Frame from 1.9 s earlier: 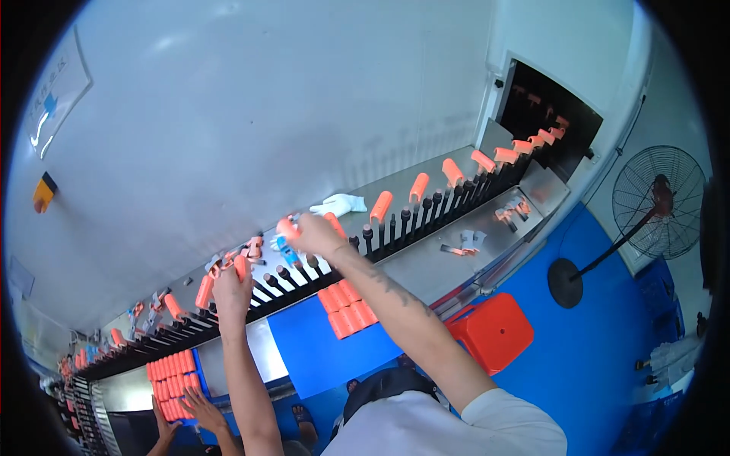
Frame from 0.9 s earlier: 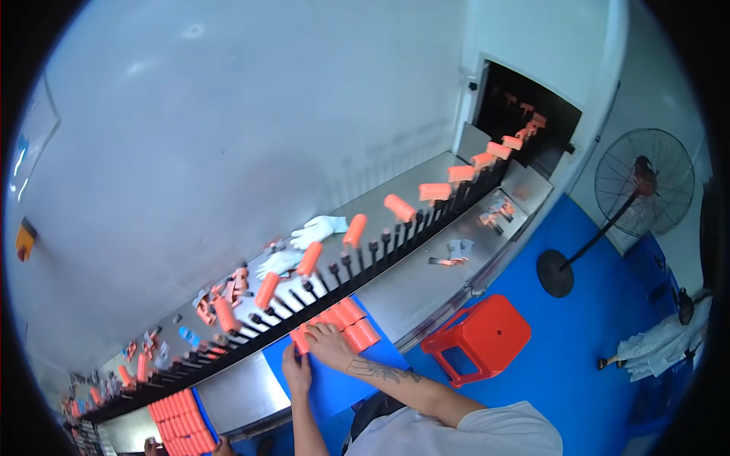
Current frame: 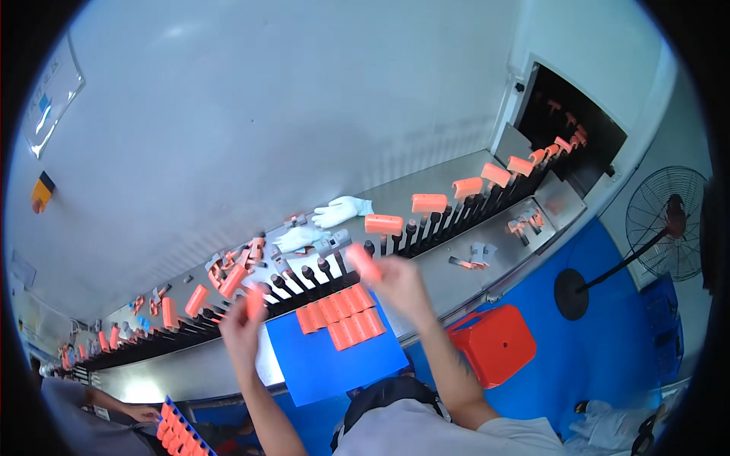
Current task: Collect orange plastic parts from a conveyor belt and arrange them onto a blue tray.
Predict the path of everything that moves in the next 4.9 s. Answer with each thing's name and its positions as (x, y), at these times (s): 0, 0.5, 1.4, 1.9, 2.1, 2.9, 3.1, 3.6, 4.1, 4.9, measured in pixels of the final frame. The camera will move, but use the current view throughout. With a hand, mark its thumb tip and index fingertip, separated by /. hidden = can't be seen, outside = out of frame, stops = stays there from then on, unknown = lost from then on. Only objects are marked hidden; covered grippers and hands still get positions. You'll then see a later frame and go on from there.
orange plastic shell: (254, 302) (339, 357) (417, 303) (427, 295) stops
orange plastic shell: (364, 263) (357, 342) (426, 297) (434, 291) stops
orange plastic shell: (429, 203) (429, 203) (429, 203) (426, 192) (424, 190) (468, 241) (476, 233) (401, 279) stops
orange plastic shell: (467, 187) (467, 187) (467, 187) (462, 174) (455, 172) (486, 259) (491, 244) (434, 288) (418, 299) (418, 299)
orange plastic shell: hidden hidden (505, 163) (505, 163) (505, 163) (505, 163) (505, 163) (505, 163) (497, 158) (502, 222)
orange plastic shell: hidden hidden (525, 155) (525, 155) (525, 155) (525, 155) (525, 155) (525, 155) (514, 154) (526, 233)
left hand: (263, 309)/(259, 302) (345, 364)/(329, 348) (460, 234)/(453, 227) (453, 193)/(442, 192) (451, 188)/(438, 190) (483, 237)/(474, 229) (491, 228)/(481, 221) (557, 158)/(549, 159) (545, 144)/(541, 144) (545, 198)/(534, 197)
right hand: (358, 280)/(360, 271) (367, 355)/(362, 346) (501, 185)/(501, 173) (477, 179)/(477, 168) (477, 179)/(472, 167) (508, 265)/(503, 256) (511, 252)/(506, 243) (572, 144)/(569, 143) (559, 137)/(558, 136) (570, 208)/(567, 204)

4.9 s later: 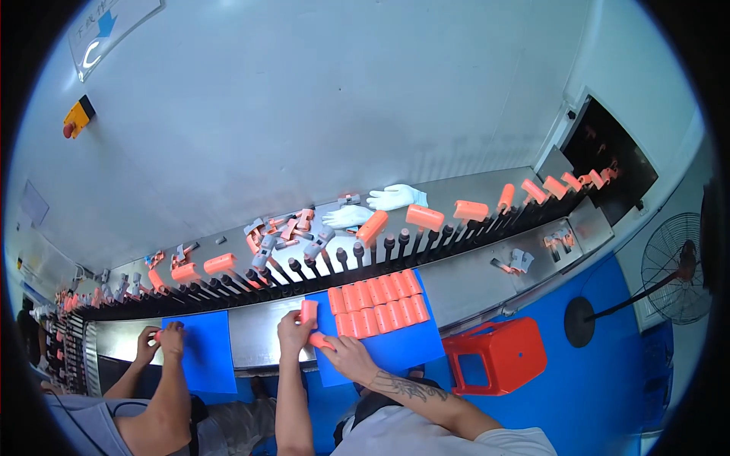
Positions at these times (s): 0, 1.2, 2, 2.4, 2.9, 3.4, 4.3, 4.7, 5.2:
orange plastic shell: (309, 313) hidden (347, 301) stops
orange plastic shell: (321, 341) hidden (354, 328) stops
orange plastic shell: (424, 217) (494, 194) (550, 298) (568, 283) (594, 270) (571, 275) stops
orange plastic shell: (471, 210) (525, 188) (539, 178) (594, 271) (609, 258) (574, 273) stops
orange plastic shell: hidden hidden (549, 192) (549, 192) (549, 192) (562, 189) (580, 284) (589, 270) (518, 307)
orange plastic shell: hidden hidden (568, 189) (568, 189) (568, 189) (581, 188) (588, 279) (594, 268) (547, 293)
left hand: (312, 320)/(300, 313) (490, 202)/(476, 204) (534, 316)/(523, 311) (557, 301)/(544, 302) (577, 289)/(569, 286) (600, 190)/(595, 186) (607, 276)/(608, 265) (617, 266)/(615, 256) (635, 180)/(630, 178)
right hand: (332, 355)/(328, 347) (520, 198)/(521, 196) (538, 192)/(533, 192) (569, 293)/(571, 284) (592, 271)/(591, 267) (612, 187)/(607, 179) (617, 272)/(615, 264) (622, 265)/(620, 255) (638, 171)/(638, 167)

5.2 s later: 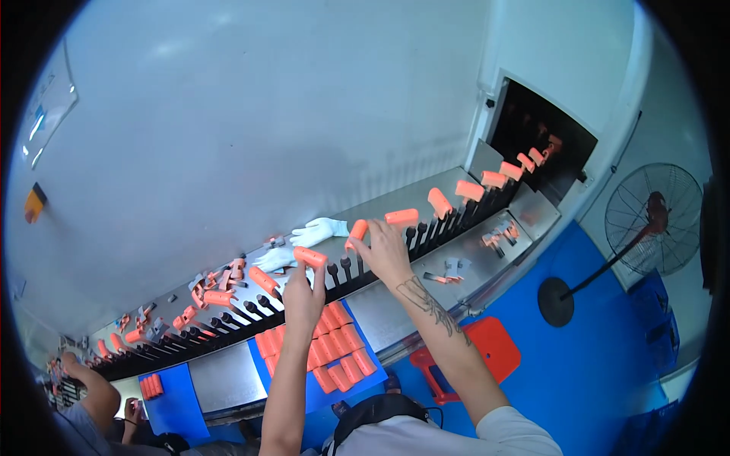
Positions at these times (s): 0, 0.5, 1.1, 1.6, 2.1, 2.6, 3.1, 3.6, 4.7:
orange plastic shell: (310, 258) (287, 260) (359, 384) (386, 362) (401, 346) (486, 283) (540, 230) stops
orange plastic shell: (357, 234) (334, 241) (372, 372) (404, 358) (416, 339) stops
orange plastic shell: hidden hidden hidden (430, 203) (430, 203) (430, 203) (424, 191) (469, 312) (525, 247)
orange plastic shell: hidden hidden hidden (460, 189) (460, 189) (460, 189) (445, 180) (472, 308) (508, 261)
left hand: (320, 276)/(313, 274) (301, 260)/(289, 272) (383, 374)/(386, 361) (432, 349)/(417, 335) (466, 320)/(446, 307) (505, 219)/(498, 212) (493, 163)/(485, 165) (516, 280)/(518, 268) (546, 230)/(534, 225)
right hand: (356, 241)/(369, 225) (351, 248)/(358, 239) (407, 358)/(403, 344) (448, 348)/(447, 336) (486, 319)/(484, 317) (529, 175)/(527, 167) (508, 161)/(510, 156) (538, 259)/(533, 251) (552, 231)/(547, 225)

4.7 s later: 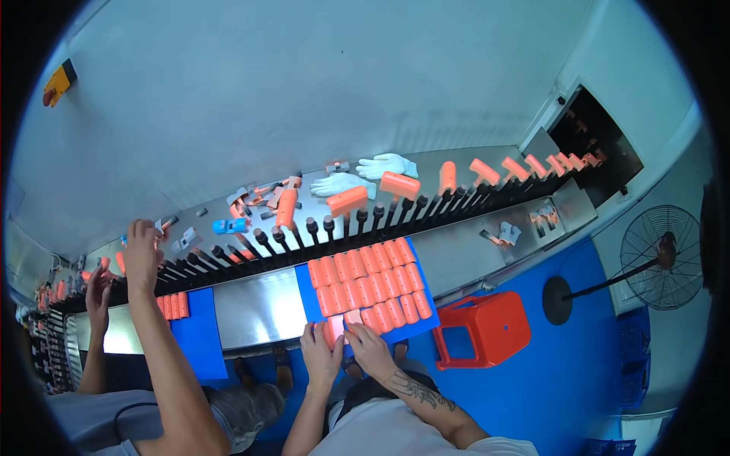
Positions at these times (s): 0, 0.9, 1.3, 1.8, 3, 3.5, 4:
blue tray: (367, 296) (440, 271) (462, 274) (497, 323) outside hidden hidden
orange plastic shell: (324, 334) (420, 307) stops
orange plastic shell: (336, 327) (419, 306) stops
left hand: (341, 338)/(319, 322) (391, 316)/(380, 312) (424, 323)/(415, 309) (482, 391)/(466, 386) outside unknown
right hand: (354, 344)/(348, 332) (504, 266)/(503, 261) (507, 267)/(502, 263) (532, 284)/(523, 281) outside outside unknown

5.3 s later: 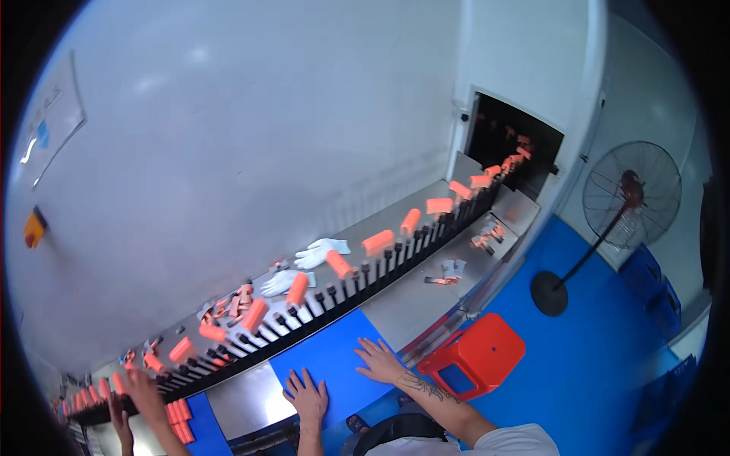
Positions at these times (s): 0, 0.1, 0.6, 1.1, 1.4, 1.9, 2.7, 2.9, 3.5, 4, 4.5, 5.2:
blue tray: (334, 367) (338, 365) (391, 348) (460, 294) stops
orange plastic shell: (339, 264) (339, 264) (339, 264) (380, 221) (382, 221) (472, 256) (485, 246) (434, 271) stops
orange plastic shell: (378, 242) (378, 242) (378, 242) (366, 228) (360, 229) (433, 309) (435, 288) (442, 263) stops
orange plastic shell: hidden hidden hidden hidden hidden (475, 181) (475, 181) (475, 181) (473, 175) (539, 223) (532, 207) (501, 222)
orange plastic shell: hidden hidden hidden hidden hidden (492, 166) (492, 166) (492, 166) (487, 162) (536, 210) (536, 204) (502, 225)
left hand: (323, 383)/(301, 371) (328, 381)/(306, 369) (351, 359)/(332, 349) (399, 225)/(386, 212) (411, 218)/(390, 218) (491, 255)/(474, 249) (497, 256)/(481, 252) (518, 201)/(509, 198) (499, 166)/(491, 162) (548, 210)/(546, 201) (549, 200)/(539, 193) (538, 125)/(533, 125)
right hand: (359, 367)/(357, 347) (365, 368)/(362, 348) (407, 293)/(403, 285) (425, 201)/(426, 197) (433, 192)/(436, 194) (499, 276)/(498, 264) (513, 232)/(508, 224) (525, 174)/(521, 170) (515, 149)/(511, 150) (550, 200)/(547, 193) (554, 195)/(550, 190) (544, 116)/(539, 113)

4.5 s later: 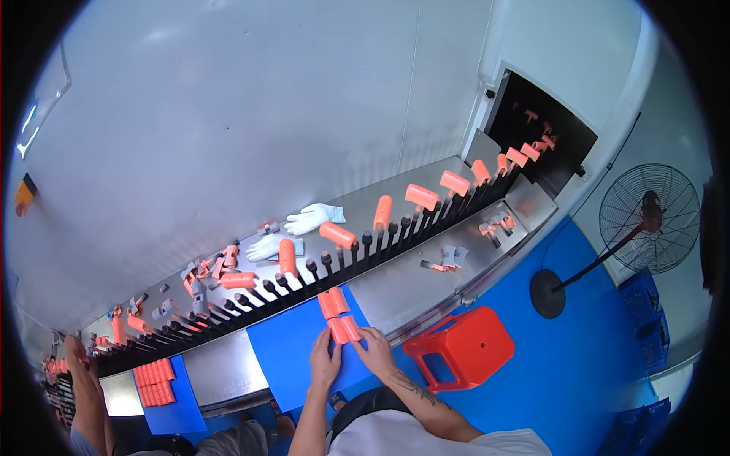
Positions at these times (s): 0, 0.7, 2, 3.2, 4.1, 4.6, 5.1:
orange plastic shell: (339, 331) (461, 262) stops
orange plastic shell: (350, 328) (467, 259) stops
orange plastic shell: (338, 235) (355, 220) (398, 284) (472, 230) (472, 230) (472, 230) hidden
orange plastic shell: (382, 212) (390, 209) (406, 277) (485, 223) (485, 223) (485, 223) hidden
orange plastic shell: hidden hidden (445, 183) (466, 166) (525, 227) (543, 203) (576, 177)
orange plastic shell: hidden hidden (500, 160) (520, 151) (541, 216) (556, 194) (577, 176)
orange plastic shell: hidden hidden hidden (469, 175) (469, 175) (469, 175) (563, 135)
orange plastic shell: hidden hidden hidden (493, 167) (493, 167) (493, 167) (566, 133)
left hand: (339, 344)/(328, 329) (378, 225)/(366, 223) (438, 276)/(429, 266) (495, 168)/(486, 165) (528, 228)/(526, 219) (545, 208)/(539, 200) (567, 138)/(562, 140)
right hand: (354, 342)/(358, 330) (420, 204)/(418, 194) (452, 267)/(447, 258) (522, 155)/(521, 151) (543, 229)/(540, 221) (554, 203)/(552, 195) (568, 136)/(566, 138)

